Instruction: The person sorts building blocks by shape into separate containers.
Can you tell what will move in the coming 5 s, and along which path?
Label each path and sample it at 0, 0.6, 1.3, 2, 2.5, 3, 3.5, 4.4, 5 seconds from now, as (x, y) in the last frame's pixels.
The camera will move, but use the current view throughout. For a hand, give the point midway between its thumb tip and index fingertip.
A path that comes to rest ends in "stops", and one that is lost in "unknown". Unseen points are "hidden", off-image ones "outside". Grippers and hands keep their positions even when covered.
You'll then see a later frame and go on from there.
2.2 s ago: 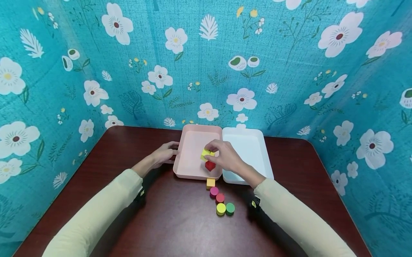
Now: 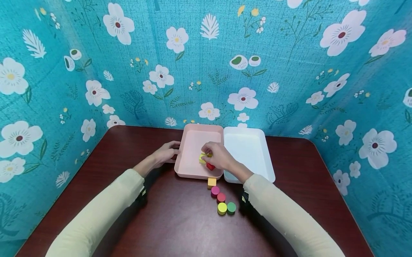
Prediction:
right hand: (205, 155) (208, 157) (212, 168) (218, 178) (218, 185) (217, 186) (216, 186) (212, 189) (209, 188)

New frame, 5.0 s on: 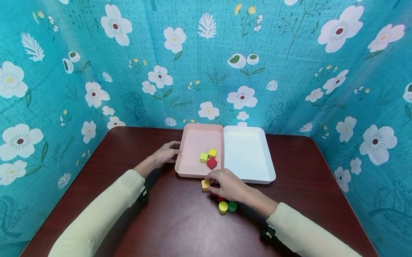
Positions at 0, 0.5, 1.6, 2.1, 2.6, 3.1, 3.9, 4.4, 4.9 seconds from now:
orange cube: (205, 186) (206, 189) (204, 185) (203, 172) (204, 166) (204, 164) (204, 167) (205, 170) (206, 170)
right hand: (209, 187) (210, 191) (208, 186) (208, 173) (209, 166) (209, 165) (209, 168) (209, 167) (211, 165)

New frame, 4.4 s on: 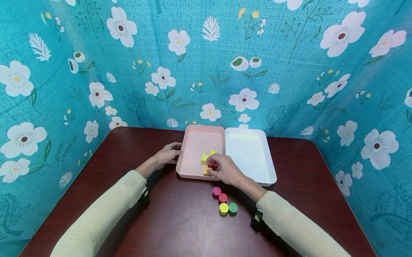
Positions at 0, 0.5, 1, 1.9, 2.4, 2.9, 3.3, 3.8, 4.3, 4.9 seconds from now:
left hand: (185, 148) (186, 148) (186, 147) (186, 147) (185, 141) (201, 140) (218, 159) (224, 179) (223, 189) (221, 191)
right hand: (210, 169) (213, 166) (221, 160) (251, 152) (263, 149) (270, 147) (274, 145) (274, 144) (274, 146) (273, 149)

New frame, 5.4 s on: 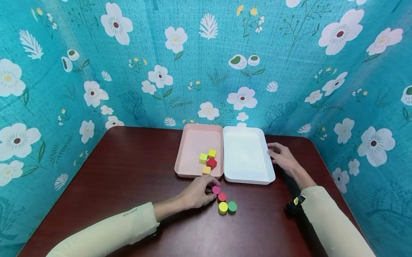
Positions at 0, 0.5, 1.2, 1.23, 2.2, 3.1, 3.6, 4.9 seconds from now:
magenta cylinder: (216, 190) (216, 190) (215, 185) (215, 184) (228, 169) (242, 163) (245, 166) (245, 175)
left hand: (221, 191) (221, 191) (220, 186) (220, 185) (233, 172) (247, 165) (250, 168) (252, 172)

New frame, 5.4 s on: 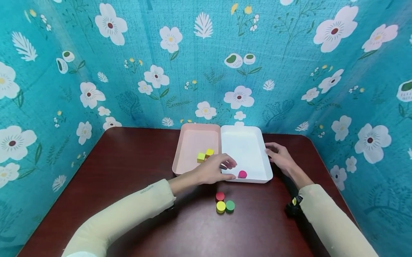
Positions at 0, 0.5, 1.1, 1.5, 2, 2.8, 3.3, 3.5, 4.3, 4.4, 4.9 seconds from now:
red cylinder: (220, 196) (220, 196) (220, 196) (220, 196) (220, 196) (220, 196) (220, 194) (220, 193) (223, 182) (224, 179) (231, 169)
left hand: (239, 172) (230, 182) (225, 188) (223, 192) (224, 195) (223, 198) (224, 196) (224, 195) (227, 184) (228, 181) (235, 170)

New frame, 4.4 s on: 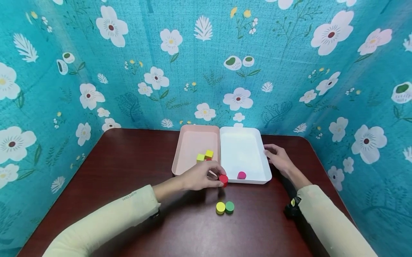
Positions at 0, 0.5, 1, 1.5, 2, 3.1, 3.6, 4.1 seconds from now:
red cylinder: (223, 180) (231, 170) (233, 163) (236, 161) (240, 162) (238, 167) stops
left hand: (228, 181) (235, 171) (238, 165) (240, 163) (244, 164) stops

